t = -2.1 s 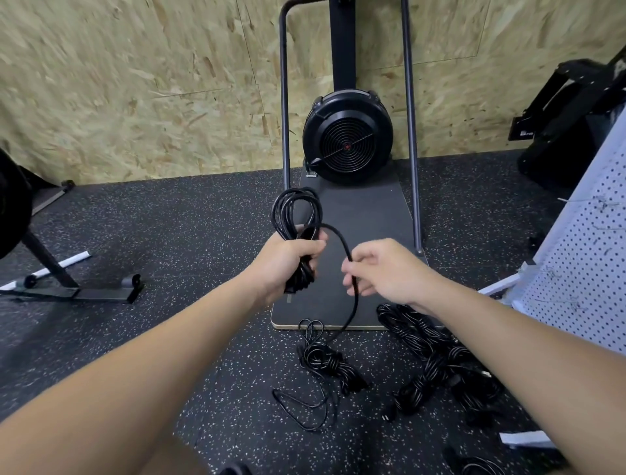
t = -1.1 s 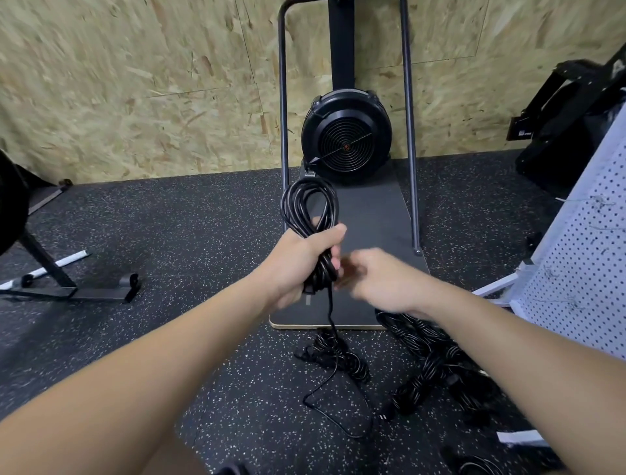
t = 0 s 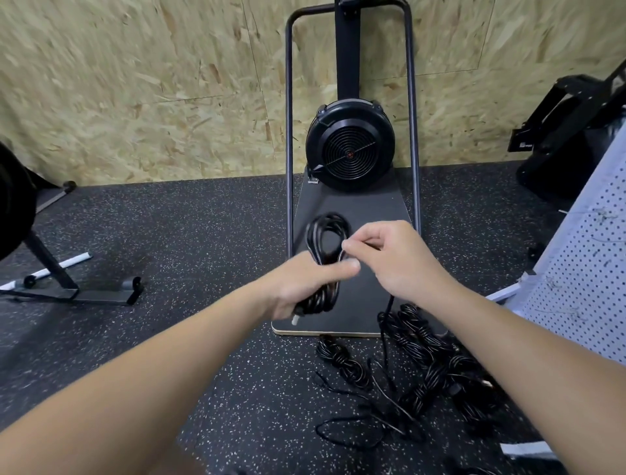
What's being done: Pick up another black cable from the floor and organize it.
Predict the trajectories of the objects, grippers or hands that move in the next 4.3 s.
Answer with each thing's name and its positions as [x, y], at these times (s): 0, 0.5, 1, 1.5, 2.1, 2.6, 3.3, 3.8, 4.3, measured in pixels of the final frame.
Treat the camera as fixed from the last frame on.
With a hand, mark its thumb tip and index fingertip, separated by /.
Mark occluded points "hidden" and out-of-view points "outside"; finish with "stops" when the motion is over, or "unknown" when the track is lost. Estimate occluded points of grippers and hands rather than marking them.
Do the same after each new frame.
long black power cable: [324, 264] [319, 255] [318, 256] [344, 267] [307, 234] [299, 253] [334, 279] [309, 262] [283, 245]
left hand: [359, 269]/[358, 268] [336, 271]/[331, 274] [339, 269]/[341, 266] [373, 273]/[365, 284] [333, 230]/[328, 239] [315, 267]/[303, 275] [346, 302]/[355, 302] [328, 279]/[332, 280] [299, 254]/[296, 261]
right hand: [347, 244]/[348, 254] [351, 268]/[355, 257] [370, 240]/[367, 238] [362, 225]/[363, 225] [343, 325]/[347, 299] [409, 263]/[392, 259] [371, 258]/[365, 258] [385, 254]/[383, 268] [395, 280]/[403, 290]

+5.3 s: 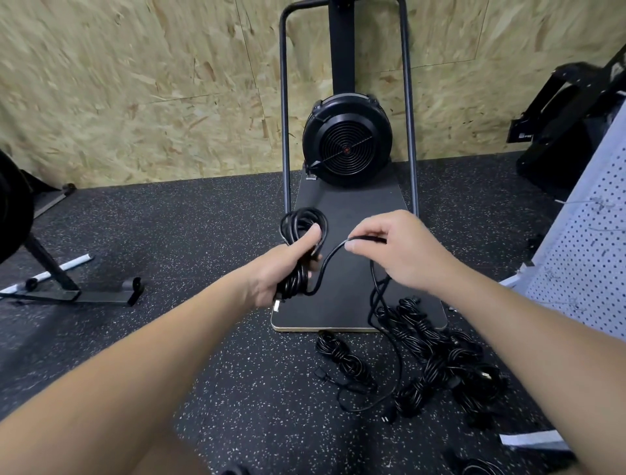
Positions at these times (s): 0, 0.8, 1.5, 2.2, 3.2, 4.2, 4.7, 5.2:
long black power cable: [299, 253] [294, 243] [331, 262] [319, 239] [323, 276] [340, 270] [296, 228] [300, 248]
left hand: [328, 231]/[324, 262] [310, 261]/[315, 252] [345, 286]/[344, 282] [350, 233]/[339, 253] [354, 308]/[356, 285] [370, 278]/[368, 277] [320, 222]/[312, 236] [333, 236]/[325, 257]
right hand: [349, 247]/[351, 253] [361, 247]/[363, 255] [364, 223]/[382, 255] [351, 244]/[334, 262] [332, 262]/[357, 264] [358, 221]/[363, 215] [353, 325]/[346, 315] [348, 253]/[353, 260]

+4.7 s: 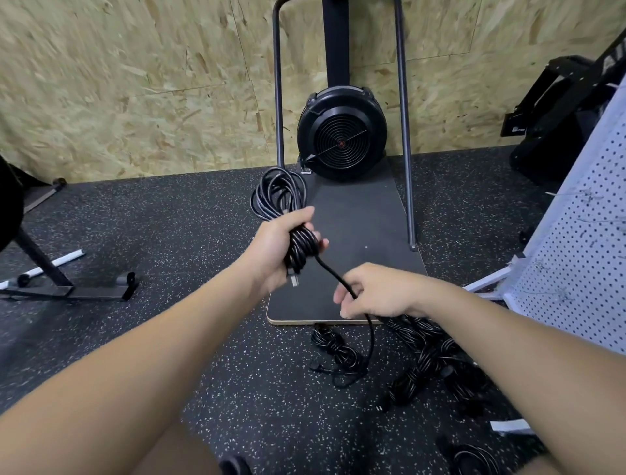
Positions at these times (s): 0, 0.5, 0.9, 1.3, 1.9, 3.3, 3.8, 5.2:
long black power cable: [290, 220] [294, 240] [327, 270] [315, 258] [337, 319] [329, 290] [357, 305] [328, 283]
left hand: [314, 214]/[306, 228] [327, 228]/[319, 249] [352, 294]/[348, 281] [327, 278]/[328, 279] [329, 346]/[331, 345] [334, 324]/[316, 299] [349, 339]/[338, 318] [341, 310]/[310, 289]
right hand: [347, 316]/[340, 306] [342, 245]/[347, 251] [332, 249]/[348, 253] [356, 240]/[356, 223] [342, 245]/[341, 247] [332, 290]/[348, 301] [354, 259]/[363, 257] [338, 276]/[352, 290]

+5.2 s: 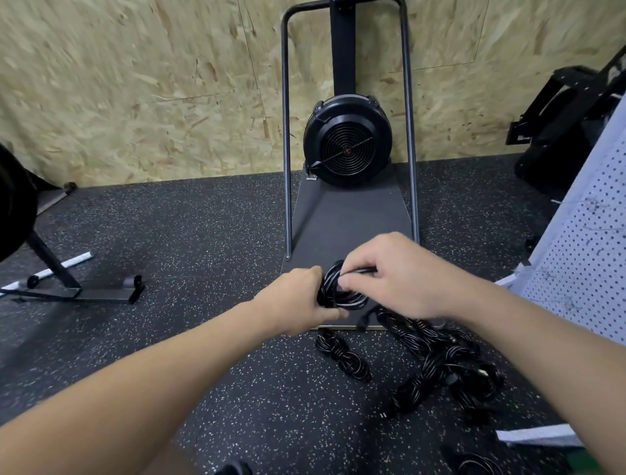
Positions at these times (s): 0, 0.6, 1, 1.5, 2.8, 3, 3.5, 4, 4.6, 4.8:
long black power cable: [335, 287] [368, 309] [342, 262] [318, 259] [371, 306] [356, 265] [300, 234] [317, 250] [315, 239] [310, 237]
left hand: [347, 313]/[316, 292] [362, 334]/[355, 317] [351, 290]/[348, 253] [329, 283]/[317, 268] [382, 329]/[372, 297] [373, 295]/[366, 267] [320, 229]/[309, 245] [337, 246]/[330, 252] [323, 216]/[323, 236] [314, 210]/[325, 233]
right hand: [345, 280]/[358, 293] [370, 261]/[375, 263] [380, 277]/[375, 286] [361, 288]/[346, 282] [372, 246]/[389, 251] [378, 259]/[369, 257] [392, 233]/[382, 252] [374, 231]/[356, 247] [365, 227]/[360, 251] [366, 235]/[361, 258]

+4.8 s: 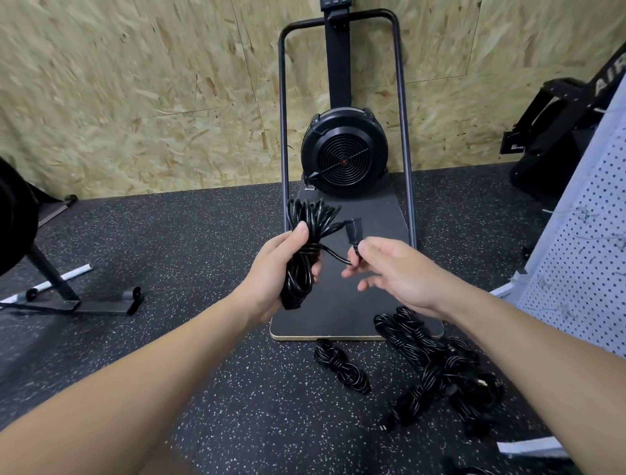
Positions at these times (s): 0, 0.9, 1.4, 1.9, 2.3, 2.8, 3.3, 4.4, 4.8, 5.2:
long black power cable: [305, 250] [328, 269] [334, 274] [335, 269] [338, 272] [337, 271] [334, 281] [374, 295] [363, 300] [365, 303]
left hand: [308, 224]/[320, 246] [341, 253]/[338, 273] [335, 249]/[335, 286] [329, 248]/[339, 271] [327, 246]/[341, 269] [327, 248]/[347, 248] [327, 256]/[350, 259] [382, 269]/[374, 292] [370, 278]/[382, 286] [371, 286]/[379, 289]
right hand: [360, 247]/[355, 270] [362, 256]/[373, 275] [364, 255]/[367, 272] [362, 266]/[373, 288] [359, 262]/[353, 273] [341, 240]/[341, 263] [340, 279]/[337, 234] [415, 210]/[407, 227] [419, 216]/[420, 189] [413, 320]/[378, 267]

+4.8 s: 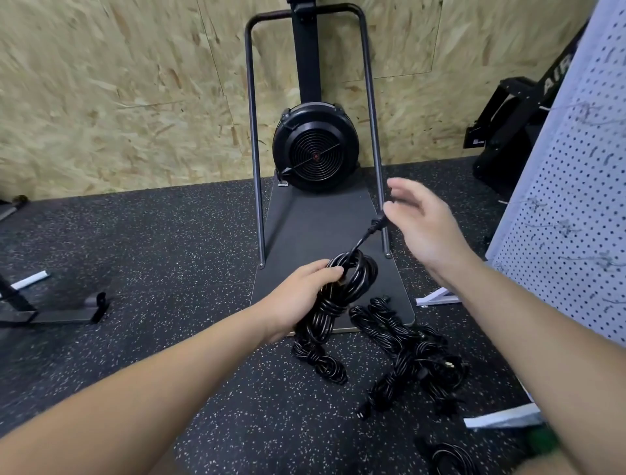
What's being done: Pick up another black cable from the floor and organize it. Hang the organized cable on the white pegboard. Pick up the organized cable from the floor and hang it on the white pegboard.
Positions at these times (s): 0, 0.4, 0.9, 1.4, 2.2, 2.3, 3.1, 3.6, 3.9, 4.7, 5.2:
long black power cable: [335, 294] [335, 296] [385, 291] [407, 268] [489, 205] [495, 190] [526, 133] [549, 135] [552, 133] hidden hidden
left hand: [340, 272]/[352, 279] [341, 280]/[349, 282] [393, 244]/[392, 251] [405, 235]/[407, 235] [482, 170]/[500, 163] [487, 154]/[501, 147] [521, 107]/[530, 100] [542, 117]/[551, 109] [527, 134]/[533, 126] [331, 317]/[335, 319] [317, 348]/[315, 361]
right hand: [385, 210]/[385, 183] [381, 310]/[346, 261] [403, 256]/[403, 247] [437, 229]/[420, 222] [507, 189]/[515, 173] [514, 173]/[524, 156] [542, 122]/[553, 115] [556, 128]/[575, 123] [565, 148]/[585, 147] [347, 327]/[346, 324] [326, 351]/[326, 345]

